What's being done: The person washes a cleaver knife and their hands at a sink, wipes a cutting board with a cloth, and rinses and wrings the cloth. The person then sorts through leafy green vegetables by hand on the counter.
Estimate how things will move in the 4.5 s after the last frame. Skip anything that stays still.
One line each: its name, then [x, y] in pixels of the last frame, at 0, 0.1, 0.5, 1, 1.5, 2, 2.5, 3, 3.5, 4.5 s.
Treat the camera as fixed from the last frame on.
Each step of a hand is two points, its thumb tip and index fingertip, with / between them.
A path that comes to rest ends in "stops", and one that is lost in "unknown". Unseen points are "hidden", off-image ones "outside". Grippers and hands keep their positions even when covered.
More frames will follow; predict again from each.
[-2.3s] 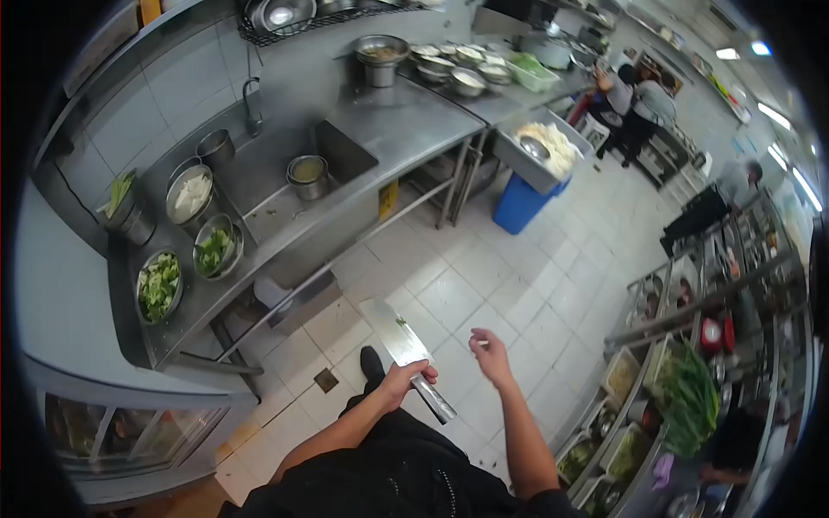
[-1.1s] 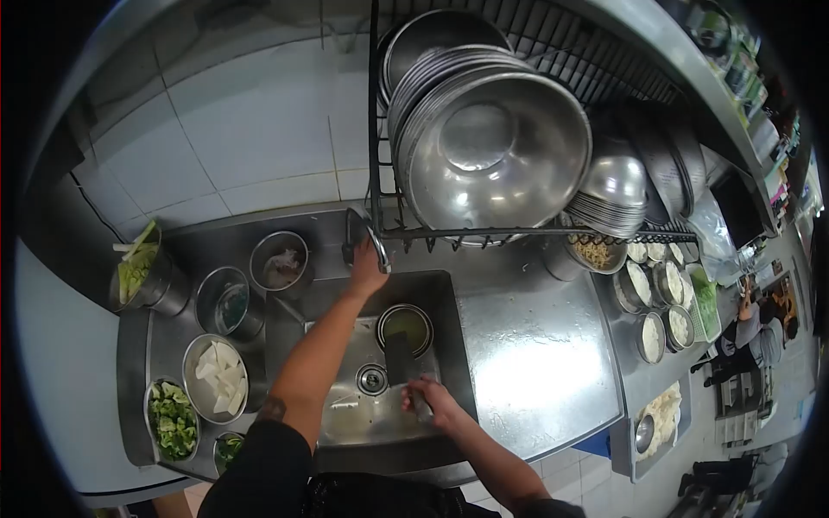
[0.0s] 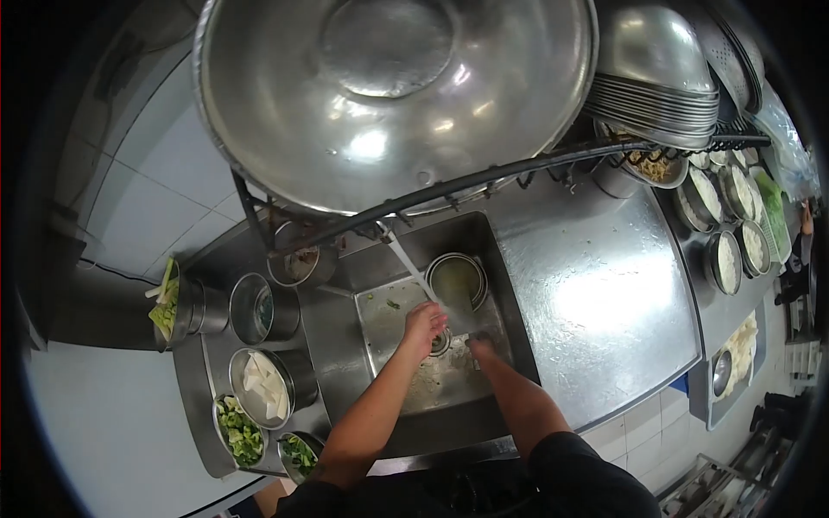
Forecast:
steel cleaver: [461, 324] [463, 321] [466, 327] [469, 336] [472, 347] [461, 315] [449, 314] [465, 346] [446, 355] [269, 496]
left hand: [436, 305]/[437, 303] [434, 298]/[435, 293] [434, 274]/[421, 265] [419, 260]/[429, 267] [436, 299]/[451, 300] [416, 295]/[438, 303] [371, 227]/[383, 230] [362, 200]/[385, 212] [375, 303]/[392, 303] [261, 452]/[272, 455]
right hand: [466, 342]/[472, 336] [469, 335]/[476, 328] [415, 266]/[407, 270] [424, 272]/[410, 272] [456, 286]/[456, 285] [461, 336]/[465, 337] [449, 353]/[448, 324] [484, 383]/[482, 362] [471, 396]/[474, 404] [346, 484]/[360, 490]

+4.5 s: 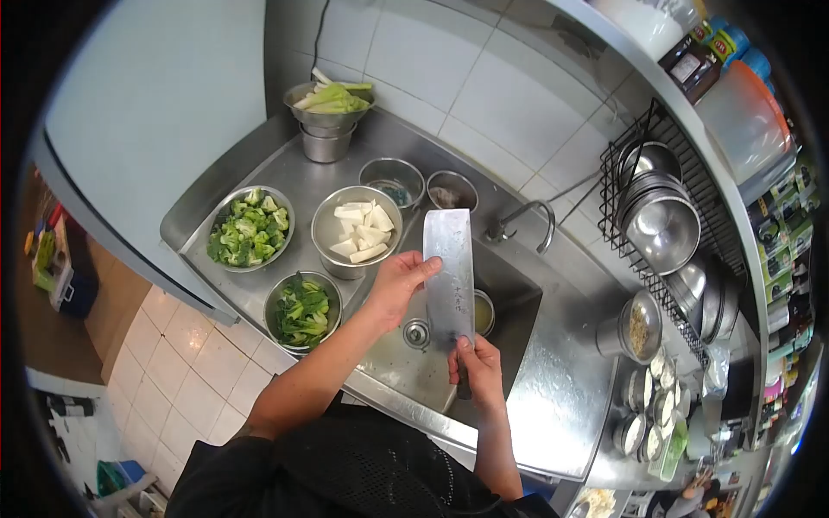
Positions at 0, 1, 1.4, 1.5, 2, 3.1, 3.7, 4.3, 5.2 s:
steel cleaver: [451, 287] [528, 317] [472, 372] [445, 440] [157, 504] hidden hidden hidden hidden
left hand: [435, 259]/[429, 270] [456, 275]/[513, 263] [364, 384]/[459, 351] [337, 425]/[401, 403] outside outside unknown
right hand: [463, 337]/[455, 353] [541, 367]/[532, 377] [505, 405]/[503, 416] [481, 427]/[481, 435] outside [164, 466]/[164, 459] unknown

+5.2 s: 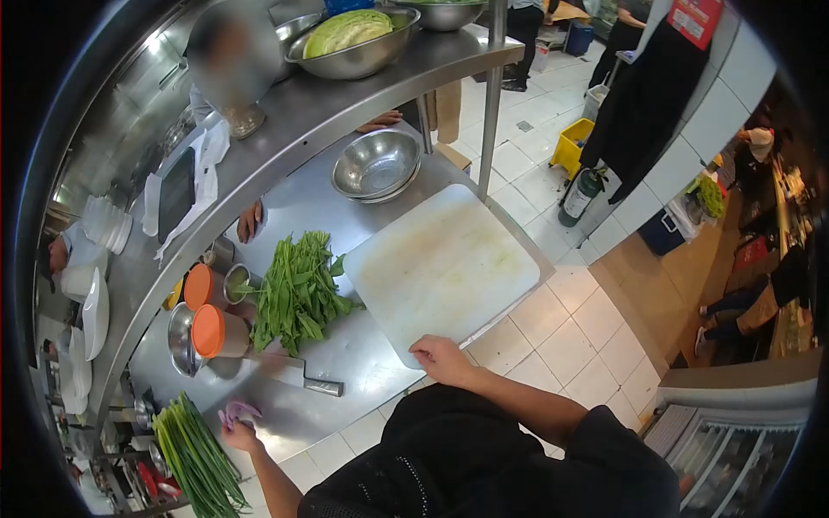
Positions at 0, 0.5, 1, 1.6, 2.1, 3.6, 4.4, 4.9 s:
purple cloth: [238, 416] [254, 410] [412, 242] [487, 360] [355, 265] [414, 295] [429, 301] [440, 312]
white cutting board: [440, 273] [443, 270] [437, 273] [440, 268] [437, 268] [446, 257] [441, 269] [441, 269]
left hand: [237, 417]/[234, 413] [247, 410]/[244, 406] [396, 356]/[379, 345] [401, 356]/[382, 342] [394, 356]/[371, 338] [413, 351]/[389, 331] [403, 356]/[383, 340] [399, 356]/[381, 338]
right hand: [418, 354]/[414, 352] [421, 317]/[416, 314] [400, 247]/[398, 245] [483, 357]/[482, 361] [359, 290]/[352, 280] [387, 302]/[372, 289] [425, 317]/[411, 308] [423, 323]/[421, 318]

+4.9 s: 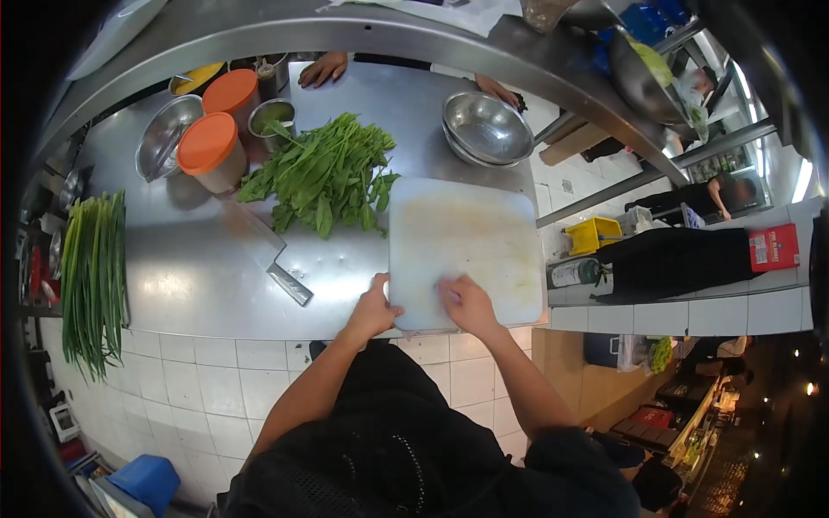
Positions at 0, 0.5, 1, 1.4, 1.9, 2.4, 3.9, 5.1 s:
purple cloth: [449, 290] [469, 278] [486, 266] [451, 272] [584, 284] [476, 261] [501, 301] [568, 347]
left hand: [401, 309]/[390, 279] [405, 313]/[396, 281] [403, 310]/[393, 278] [403, 310]/[393, 277] [405, 310]/[394, 283] [448, 198]/[438, 179] [484, 195]/[475, 183] [485, 198]/[479, 186]
right hand: [446, 295]/[444, 288] [444, 291]/[460, 269] [492, 253]/[486, 246] [447, 293]/[446, 272] [595, 275]/[598, 274] [457, 278]/[476, 252] [504, 307]/[501, 298] [571, 352]/[566, 346]

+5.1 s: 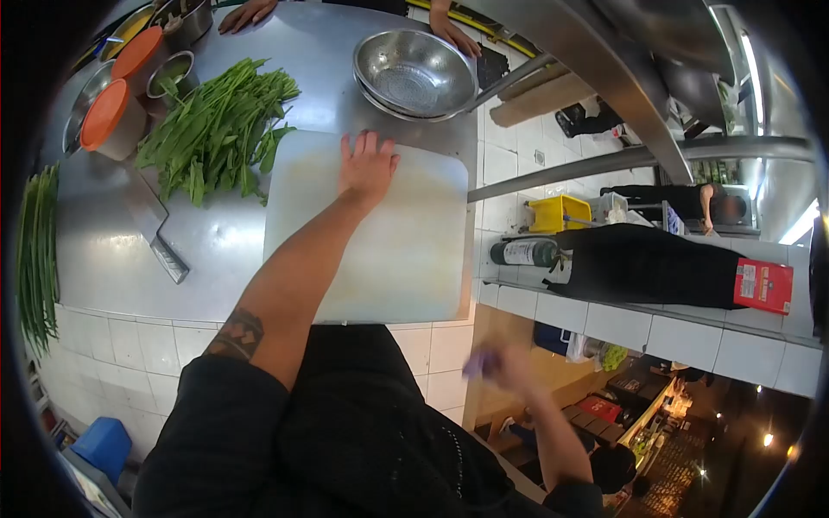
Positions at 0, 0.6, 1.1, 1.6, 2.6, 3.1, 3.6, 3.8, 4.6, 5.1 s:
purple cloth: [481, 363] [438, 388] [439, 195] [424, 207] [476, 196] [460, 365] [280, 283] [223, 332] [489, 324] [464, 138]
left hand: [394, 159]/[389, 144] [417, 158]/[413, 147] [416, 159]/[413, 149] [418, 154]/[415, 144] [444, 167]/[446, 150] [438, 163]/[436, 150] [274, 199]/[277, 169] [274, 194]/[282, 171] [217, 286]/[218, 272] [247, 322]/[244, 299]
right hand: [484, 369]/[477, 361] [445, 380]/[438, 381] [426, 209]/[429, 195] [428, 226]/[430, 213] [480, 210]/[485, 197] [464, 367]/[455, 354] [287, 309]/[279, 299] [231, 333]/[225, 337] [492, 330]/[487, 319] [471, 154]/[458, 142]

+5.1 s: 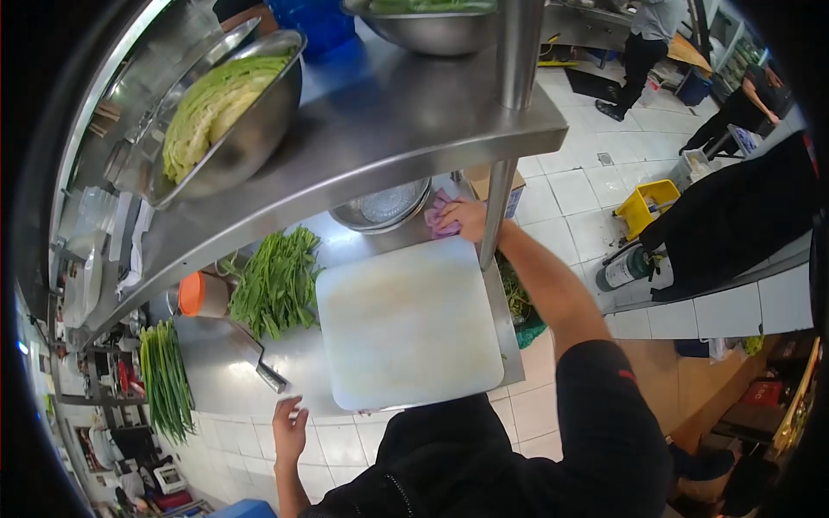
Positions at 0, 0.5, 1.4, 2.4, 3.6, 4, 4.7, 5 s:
purple cloth: [444, 216] [490, 293] [305, 441] outside outside outside outside outside
left hand: [305, 413]/[301, 399] [358, 482]/[354, 478] outside outside outside outside outside outside
right hand: [459, 226]/[440, 223] [493, 310]/[489, 287] [313, 449]/[301, 437] outside outside outside outside outside

